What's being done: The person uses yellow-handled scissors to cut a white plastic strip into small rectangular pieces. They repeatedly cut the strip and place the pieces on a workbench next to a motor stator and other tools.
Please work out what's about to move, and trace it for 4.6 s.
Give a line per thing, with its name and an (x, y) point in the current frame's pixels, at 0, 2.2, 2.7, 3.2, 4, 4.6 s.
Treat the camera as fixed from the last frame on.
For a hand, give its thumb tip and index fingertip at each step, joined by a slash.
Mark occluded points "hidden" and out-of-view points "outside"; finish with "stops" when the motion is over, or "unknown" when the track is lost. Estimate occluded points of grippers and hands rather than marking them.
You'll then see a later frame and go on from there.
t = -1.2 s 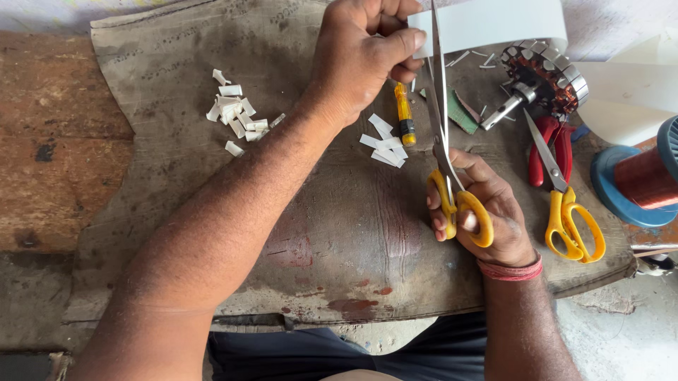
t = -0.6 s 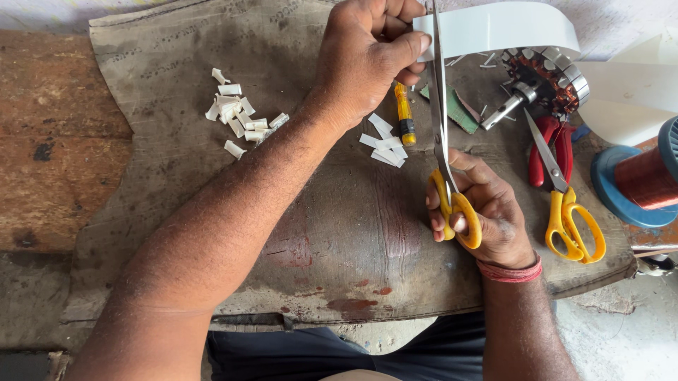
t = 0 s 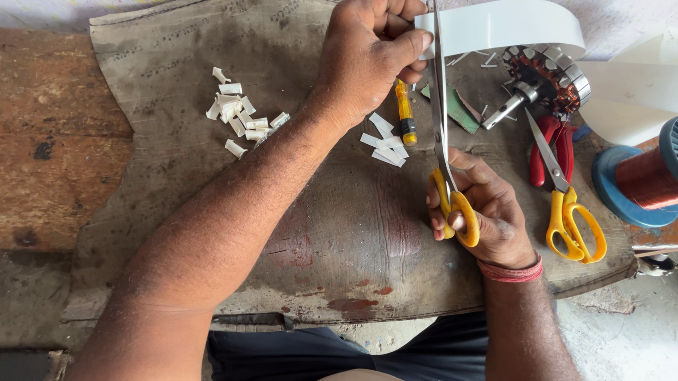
yellow-handled scissors: (444, 167) (428, 86) (443, 74) (447, 73) (446, 74) (437, 79)
long white plastic strip: (500, 26) hidden (462, 37) (464, 35) (466, 33) (530, 1)
right hand: (453, 219)/(441, 155) (468, 119)/(416, 87) (452, 113)/(429, 63) (453, 104)/(435, 65) (448, 112)/(436, 63) (451, 118)/(425, 67)

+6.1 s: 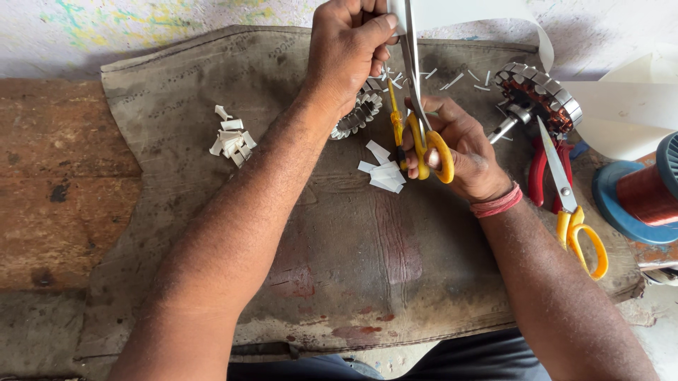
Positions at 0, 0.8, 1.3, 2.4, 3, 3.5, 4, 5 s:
yellow-handled scissors: (420, 114) (419, 113) (415, 118) (454, 97) (428, 115) (420, 111) stops
long white plastic strip: (477, 8) (461, 9) (454, 12) (484, 61) (475, 30) (502, 28) (443, 20) (444, 19)
small white plastic piece: hidden hidden hidden (393, 88) (386, 153) stops
left hand: (391, 17)/(389, 25) (388, 16)/(384, 26) (381, 13)/(389, 17) (389, 80)/(392, 84) (357, 10)/(359, 14) (350, 1)/(351, 10) (388, 12)/(387, 19) (388, 12)/(388, 23)
right hand: (429, 154)/(409, 102) (425, 155)/(410, 106) (422, 160)/(405, 109) (466, 139)/(443, 96) (466, 156)/(418, 120) (446, 155)/(411, 117) (425, 158)/(412, 113) (424, 158)/(410, 113)

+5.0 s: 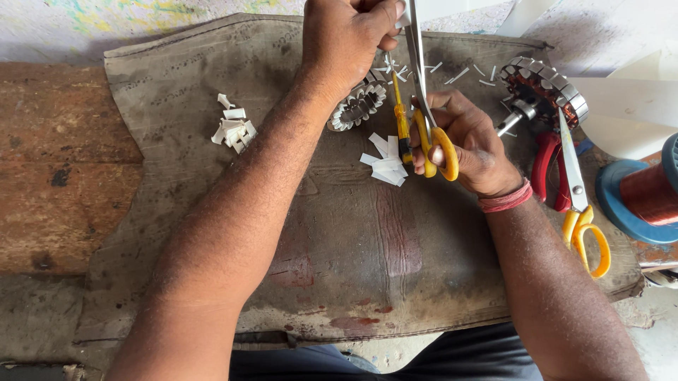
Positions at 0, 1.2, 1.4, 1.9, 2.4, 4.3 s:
long white plastic strip: (456, 7) (448, 7) (447, 6) (436, 9) (439, 12) hidden
small white plastic piece: hidden hidden hidden hidden (387, 21) (387, 133)
left hand: outside/(397, 12) outside/(392, 6) outside/(393, 5) outside (380, 2)/outside unknown
right hand: (431, 151)/(417, 105) (431, 151)/(416, 108) (431, 152)/(415, 106) (440, 161)/(414, 108) (443, 162)/(416, 110) (448, 149)/(419, 109)

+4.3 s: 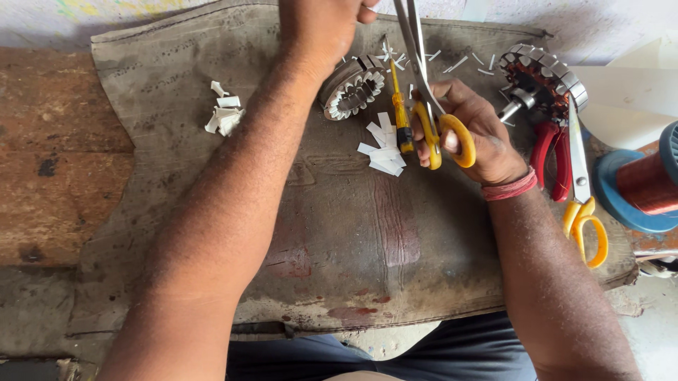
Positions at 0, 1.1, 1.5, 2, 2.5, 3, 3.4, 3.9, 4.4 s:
long white plastic strip: hidden (482, 5) (482, 2) outside outside outside outside outside outside
right hand: (450, 139)/(420, 97) (427, 146)/(416, 95) (425, 143)/(415, 94) (426, 142)/(416, 96) (424, 143)/(414, 95) (425, 145)/(414, 96) (427, 145)/(414, 96) (429, 147)/(415, 97) (441, 158)/(414, 102)

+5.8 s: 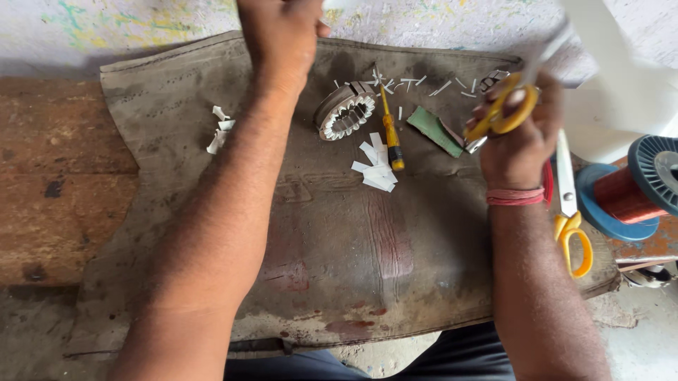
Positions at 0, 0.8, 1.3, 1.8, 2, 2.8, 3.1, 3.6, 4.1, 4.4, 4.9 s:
yellow-handled scissors: (527, 78) (422, 136) (430, 123) (448, 110) (450, 108) (440, 114) (428, 122) (427, 123) (415, 127) stops
long white plastic strip: (593, 30) (515, 42) (498, 26) (531, 42) (522, 41) (458, 44) (411, 63) (439, 49) (470, 47) (480, 52) (487, 41)
small white plastic piece: hidden hidden hidden (400, 98) (395, 119) (376, 191) stops
left hand: outside outside (390, 20)/(383, 26) (399, 110)/(395, 98) (397, 133)/(392, 114) (389, 20)/(386, 31) (370, 11)/(375, 19) (371, 9)/(370, 18) (377, 10)/(377, 18) stops
right hand: (515, 94)/(520, 73) (461, 169)/(416, 144) (449, 157)/(424, 123) (467, 147)/(436, 111) (471, 147)/(438, 110) (463, 156)/(430, 116) (453, 166)/(422, 123) (442, 169)/(419, 121) (417, 172)/(409, 120) (415, 173)/(407, 120) (410, 175)/(406, 121)

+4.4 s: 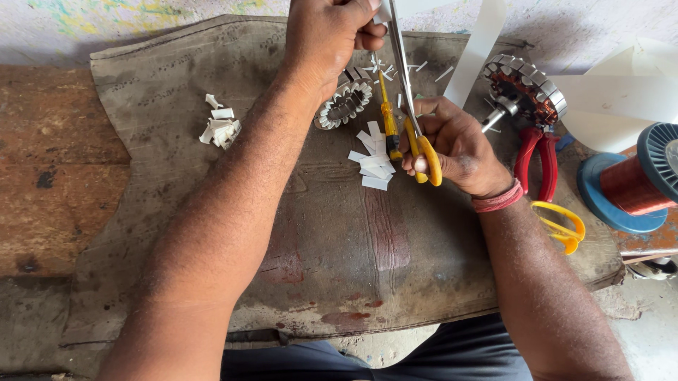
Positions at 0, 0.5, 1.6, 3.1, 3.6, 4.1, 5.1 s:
yellow-handled scissors: (412, 116) (410, 118) (410, 118) (444, 105) (462, 95) (429, 126) (421, 119)
long white plastic strip: (482, 37) (490, 25) (491, 23) (482, 30) (414, 53) (392, 43) (486, 34)
small white plastic piece: hidden hidden hidden (397, 31) (372, 121) stops
left hand: outside/(376, 2) outside/(379, 5) outside/(381, 6) (400, 20)/(393, 25) (399, 47)/(388, 48) outside (385, 16)/(385, 13)
right hand: (415, 164)/(407, 109) (410, 166)/(406, 110) (409, 168)/(403, 113) (451, 147)/(437, 103) (482, 140)/(453, 98) (481, 160)/(428, 137) (430, 157)/(417, 119)

